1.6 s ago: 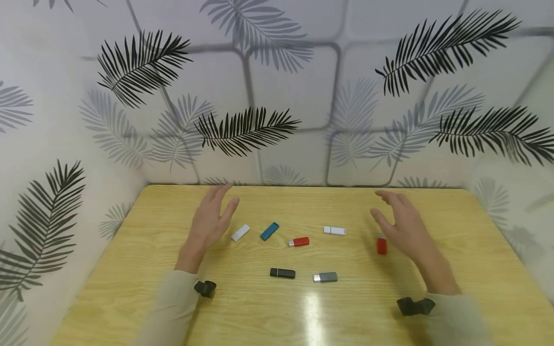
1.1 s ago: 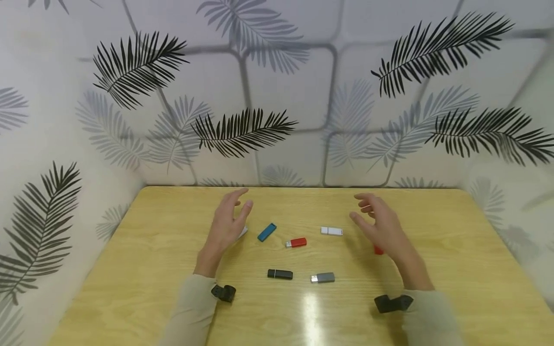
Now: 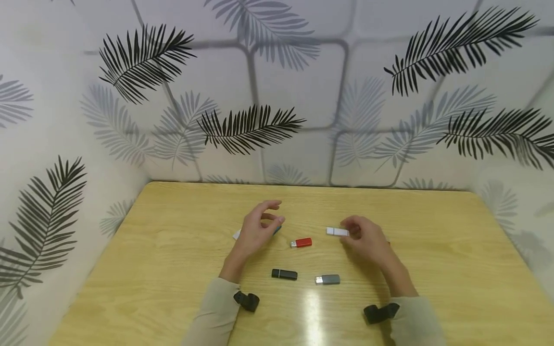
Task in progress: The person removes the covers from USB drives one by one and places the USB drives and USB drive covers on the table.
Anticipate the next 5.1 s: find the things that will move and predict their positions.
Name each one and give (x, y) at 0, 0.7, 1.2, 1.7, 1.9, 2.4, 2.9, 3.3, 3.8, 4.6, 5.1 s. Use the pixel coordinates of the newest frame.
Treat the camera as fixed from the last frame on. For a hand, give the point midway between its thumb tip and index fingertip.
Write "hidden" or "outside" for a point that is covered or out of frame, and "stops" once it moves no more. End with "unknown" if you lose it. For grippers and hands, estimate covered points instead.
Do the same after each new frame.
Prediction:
white USB drive: (341, 233) (335, 233) (328, 230) (321, 229) (319, 230) (319, 229) (320, 226) (321, 227) (321, 230) (321, 227) (324, 226)
white USB cap: (330, 231) (325, 229) (318, 226) (310, 227) stops
left hand: (284, 207) (294, 214) (301, 217) (308, 222) stops
right hand: (338, 227) (334, 230) (328, 228) (321, 227) (318, 228) (317, 227) (317, 225) (317, 225) (318, 229) (319, 226) (321, 224)

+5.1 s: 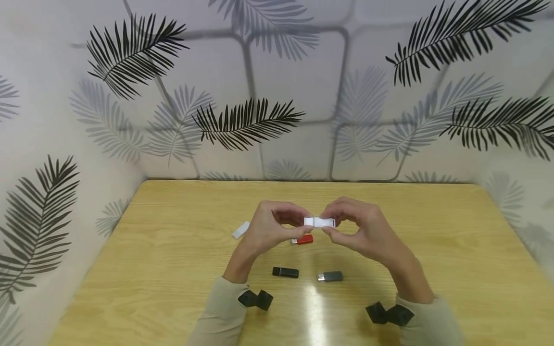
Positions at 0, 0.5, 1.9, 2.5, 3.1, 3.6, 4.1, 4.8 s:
white USB drive: (325, 223) (352, 215) (341, 212) (330, 205) (325, 201) (319, 200) stops
white USB cap: (308, 222) (270, 206) (279, 208) (283, 202) (288, 198) (295, 198) stops
left hand: (308, 219) (276, 204) (281, 207) (285, 200) (291, 195) (296, 195) stops
right hand: (321, 222) (344, 213) (335, 211) (326, 204) (323, 198) (317, 198) stops

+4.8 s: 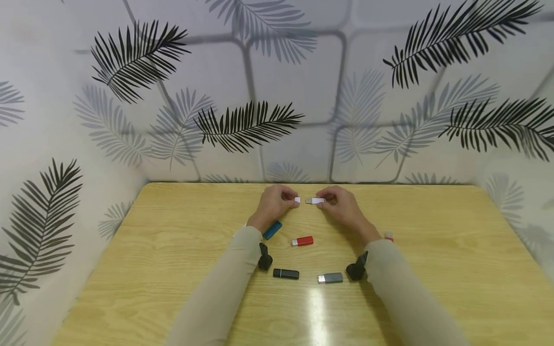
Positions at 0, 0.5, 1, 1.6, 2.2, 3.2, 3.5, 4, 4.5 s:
blue USB drive: (274, 228) (274, 228) (274, 228) (274, 228) (275, 227) (290, 226) (294, 228) (300, 230) (304, 229)
blue USB cap: (267, 235) (267, 235) (267, 235) (267, 235) (268, 235) (281, 230) (283, 231) (289, 230) (293, 228)
left hand: (298, 197) (294, 197) (286, 198) (277, 210) (275, 221) (286, 225) (290, 227) (295, 226) (297, 225)
right hand: (317, 197) (320, 196) (319, 198) (318, 206) (315, 215) (298, 225) (299, 224) (302, 227) (306, 226)

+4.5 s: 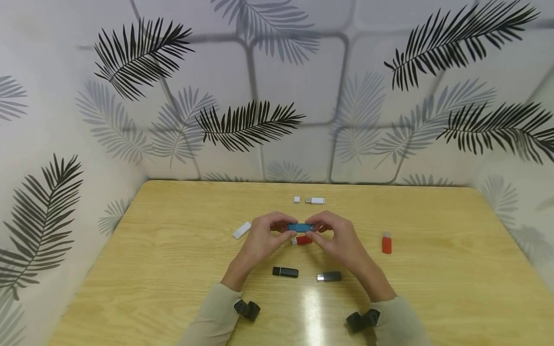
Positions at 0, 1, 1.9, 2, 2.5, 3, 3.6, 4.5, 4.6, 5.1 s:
blue USB drive: (304, 228) (310, 227) (332, 217) (332, 216) (335, 213) (334, 214) (328, 222) (323, 220) (321, 219) (319, 215)
blue USB cap: (293, 227) (297, 226) (277, 214) (278, 214) (284, 214) (286, 220) (289, 222) (291, 221) (292, 219) (295, 214)
left hand: (297, 224) (300, 223) (282, 211) (283, 211) (287, 213) (289, 217) (291, 220) (293, 218) (294, 215) (296, 211)
right hand: (306, 225) (310, 225) (331, 216) (332, 215) (334, 212) (334, 212) (328, 220) (324, 217) (323, 216) (320, 212)

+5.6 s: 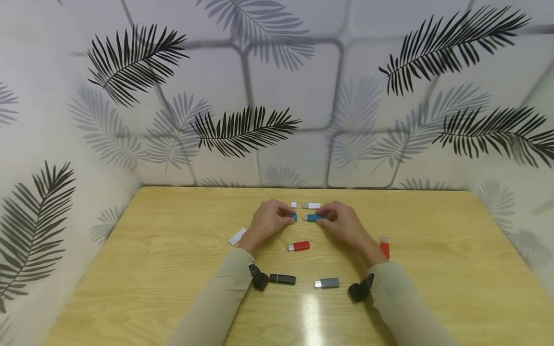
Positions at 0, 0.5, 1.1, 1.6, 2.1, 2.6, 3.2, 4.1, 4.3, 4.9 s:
white USB drive: (241, 234) (241, 234) (241, 234) (241, 234) hidden hidden (242, 233) (255, 238) (261, 239) (288, 243)
white USB cap: (233, 240) (233, 240) (233, 240) (233, 240) (233, 240) (234, 239) (234, 237) (244, 242) (252, 242) (277, 247)
left hand: (296, 213) (296, 212) (293, 211) (291, 214) (285, 219) (266, 219) (249, 226) (256, 235) (262, 236) (285, 240)
right hand: (316, 214) (315, 213) (318, 213) (323, 216) (325, 221) (325, 219) (316, 225) (301, 233) (301, 233) (301, 237)

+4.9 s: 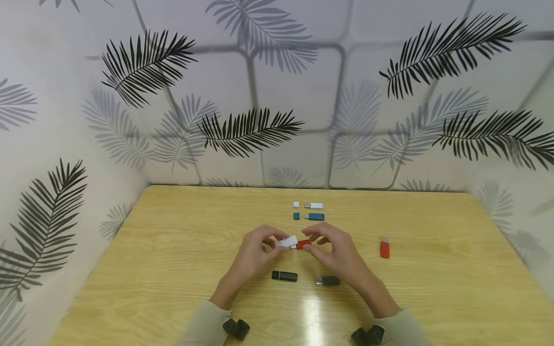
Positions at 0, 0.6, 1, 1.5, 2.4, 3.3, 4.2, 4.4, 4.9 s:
white USB drive: (290, 241) (304, 240) (313, 235) (317, 234) (312, 234) (312, 235) (333, 226) stops
white USB cap: (280, 244) (293, 240) (302, 234) (305, 233) (300, 233) (300, 234) (275, 219) (280, 221) (285, 225)
left hand: (288, 238) (299, 236) (305, 229) (307, 229) (303, 229) (303, 230) (279, 215) (283, 218) (288, 221)
right hand: (303, 235) (307, 236) (316, 233) (318, 231) (310, 232) (312, 233) (330, 224) stops

